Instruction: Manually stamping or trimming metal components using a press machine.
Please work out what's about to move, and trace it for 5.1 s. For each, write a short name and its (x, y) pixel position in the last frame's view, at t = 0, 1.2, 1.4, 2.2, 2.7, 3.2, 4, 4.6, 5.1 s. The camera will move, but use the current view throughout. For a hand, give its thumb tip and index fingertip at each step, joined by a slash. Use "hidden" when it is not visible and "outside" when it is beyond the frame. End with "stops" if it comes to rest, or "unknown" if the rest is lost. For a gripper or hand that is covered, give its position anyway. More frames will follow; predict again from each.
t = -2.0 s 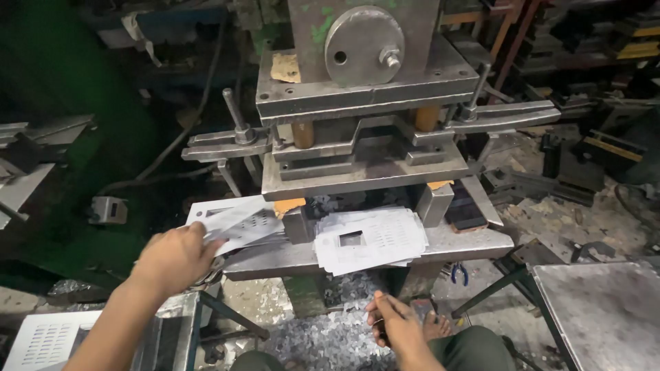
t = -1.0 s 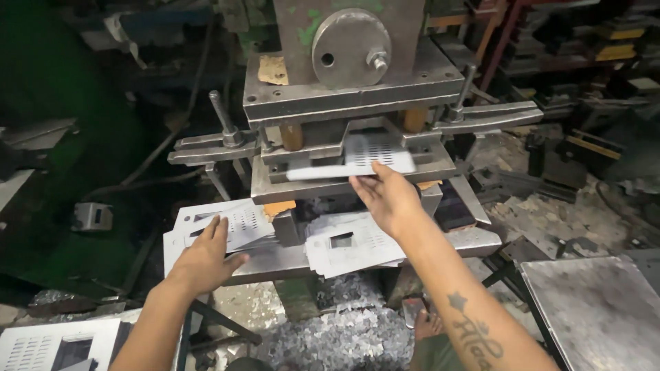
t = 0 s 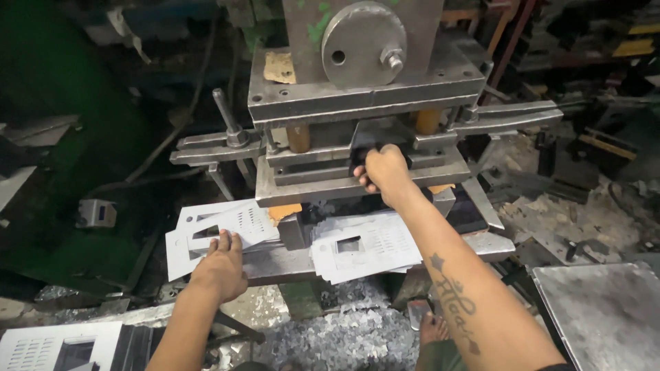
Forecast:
slotted metal plate: (369, 139) (372, 140) (371, 139) (370, 147) (372, 225) (365, 244) stops
slotted metal plate: (227, 227) (227, 227) (227, 227) (227, 227) (229, 230) (248, 290) (367, 160) (370, 137) (368, 137)
left hand: (245, 274)/(232, 234) (242, 283)/(231, 235) (241, 283)/(233, 235) (240, 283)/(232, 236) (235, 266)/(231, 237) (206, 314)/(218, 296) (254, 261)/(234, 228) (249, 265)/(236, 228) (252, 269)/(235, 229)
right hand: (370, 155)/(367, 161) (374, 160)/(366, 160) (373, 157)/(365, 158) (369, 151)/(365, 152) (396, 252)/(392, 261) (345, 301)/(331, 317) (405, 160)/(400, 170) (368, 156)/(358, 157) (362, 152)/(363, 156)

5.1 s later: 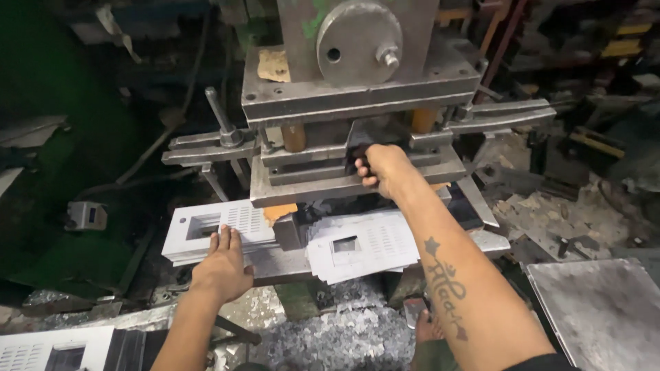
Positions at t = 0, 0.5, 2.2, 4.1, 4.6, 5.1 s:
slotted metal plate: (365, 137) (367, 141) (369, 245) stops
slotted metal plate: (218, 226) (218, 226) (218, 226) (212, 226) (198, 268) (305, 222)
left hand: (249, 272)/(232, 232) (250, 271)/(231, 231) (251, 270)/(229, 229) (199, 261)/(202, 240) (195, 301)/(187, 279) (306, 272)/(306, 240)
right hand: (359, 153)/(360, 156) (368, 158)/(361, 158) (435, 328)/(440, 332) unknown

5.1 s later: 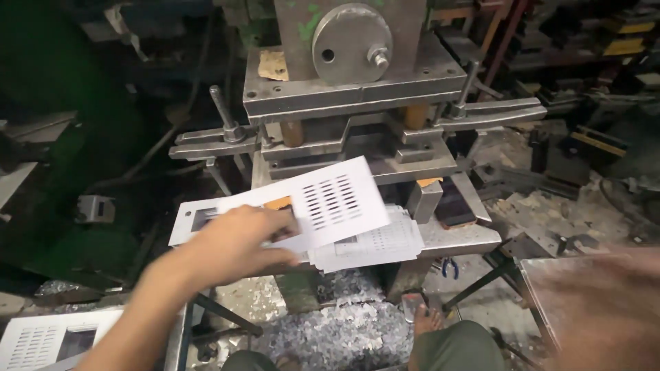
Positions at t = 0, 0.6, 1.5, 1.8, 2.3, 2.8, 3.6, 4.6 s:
slotted metal plate: (294, 214) (353, 178) (366, 137) (366, 135) (365, 135) (362, 132) (360, 135) (361, 235)
left hand: (294, 261)/(297, 232) (328, 215)/(326, 193) (241, 263)/(228, 229) (240, 262)/(228, 228) (241, 262)/(229, 227) (237, 240)/(229, 228) (242, 247)/(224, 228) (194, 267)/(184, 257)
right hand: (500, 336)/(482, 330) (360, 194)/(353, 196) (371, 153)/(361, 152) (376, 155)/(370, 150) (367, 155)/(360, 156) (363, 149)/(359, 153) (366, 147)/(357, 147) (378, 275)/(370, 289)

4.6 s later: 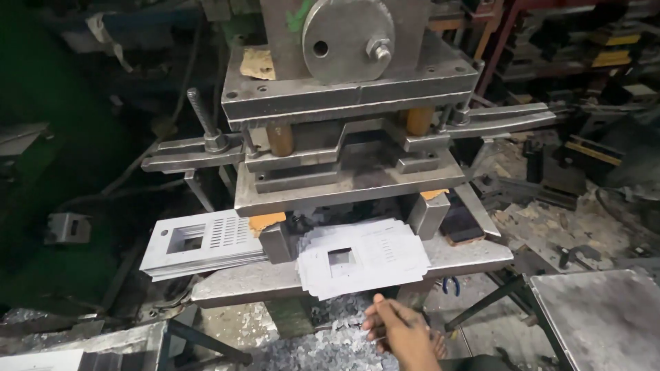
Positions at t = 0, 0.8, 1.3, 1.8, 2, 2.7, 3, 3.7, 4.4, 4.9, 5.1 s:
slotted metal plate: (202, 237) (202, 237) (202, 237) (202, 237) (204, 236) (167, 258) (166, 256) (151, 235) (371, 156) (363, 141) (361, 140)
right hand: (378, 298)/(370, 314) (378, 308)/(368, 324) (390, 312)/(381, 327) (389, 315)/(378, 328) (388, 314)/(377, 329) (380, 318)/(370, 330) (377, 319)/(367, 331) (377, 308)/(366, 323) (354, 169)/(345, 170) (372, 157)/(362, 150) (370, 159)/(362, 152)

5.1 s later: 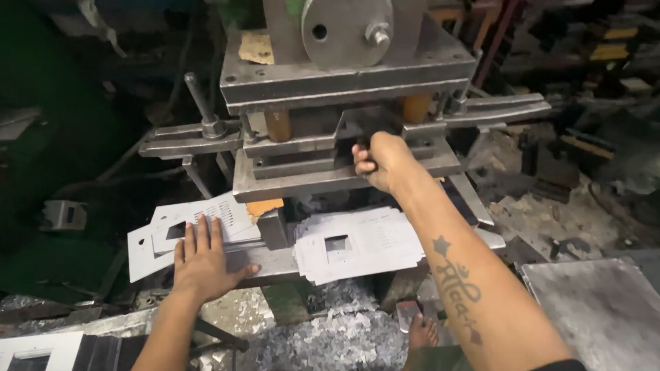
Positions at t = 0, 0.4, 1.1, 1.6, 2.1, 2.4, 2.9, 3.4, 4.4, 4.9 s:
slotted metal plate: (361, 128) (362, 130) (363, 129) (362, 130) (357, 135) (353, 190) (359, 255) stops
slotted metal plate: (199, 224) (199, 224) (199, 224) (199, 224) (199, 224) (199, 224) (194, 244) (186, 250) (371, 151) (367, 145)
left hand: (257, 272)/(213, 218) (262, 270)/(216, 218) (262, 272)/(217, 219) (261, 273)/(215, 220) (260, 273)/(214, 220) (248, 269)/(202, 225) (128, 291)/(137, 291) (121, 289)/(135, 295) (273, 202)/(286, 201) (242, 272)/(209, 235)
right hand: (370, 147)/(362, 140) (367, 152)/(359, 148) (365, 149)/(356, 150) (363, 150)/(355, 150) (360, 142)/(348, 142) (382, 206)/(374, 214) (375, 276)/(370, 295) (377, 291)/(369, 309) (358, 163)/(350, 166) (359, 162)/(353, 168)

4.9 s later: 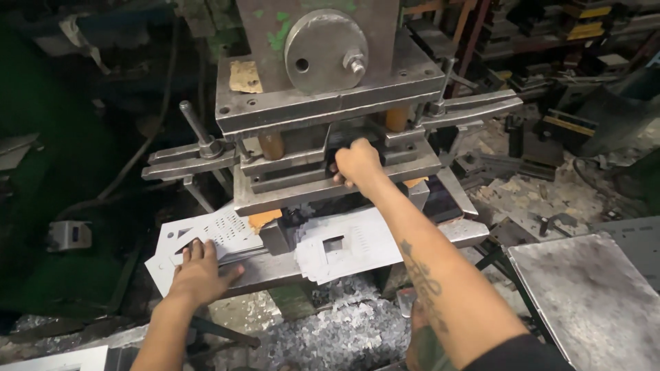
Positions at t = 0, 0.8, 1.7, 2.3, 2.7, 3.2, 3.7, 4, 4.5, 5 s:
slotted metal plate: (349, 139) (349, 140) (348, 140) (348, 139) (349, 139) (349, 141) (347, 142) (341, 206) (352, 248) (352, 248)
slotted metal plate: (209, 237) (209, 237) (209, 237) (209, 237) (209, 237) (209, 237) (209, 237) (209, 237) (188, 275) (330, 217)
left hand: (241, 270)/(206, 238) (228, 273)/(207, 241) (206, 264)/(207, 245) (206, 263)/(207, 244) (213, 266)/(208, 244) (205, 274)/(207, 243) (204, 274)/(206, 240) (202, 269)/(205, 238) (162, 283)/(159, 281) (281, 286)/(267, 216)
right hand: (343, 155)/(338, 162) (350, 157)/(343, 154) (352, 157)/(345, 154) (352, 157)/(345, 155) (350, 156)/(344, 155) (349, 157)/(344, 155) (350, 152)/(344, 152) (366, 226)/(362, 231) (354, 272)/(349, 285) (342, 233)/(334, 230)

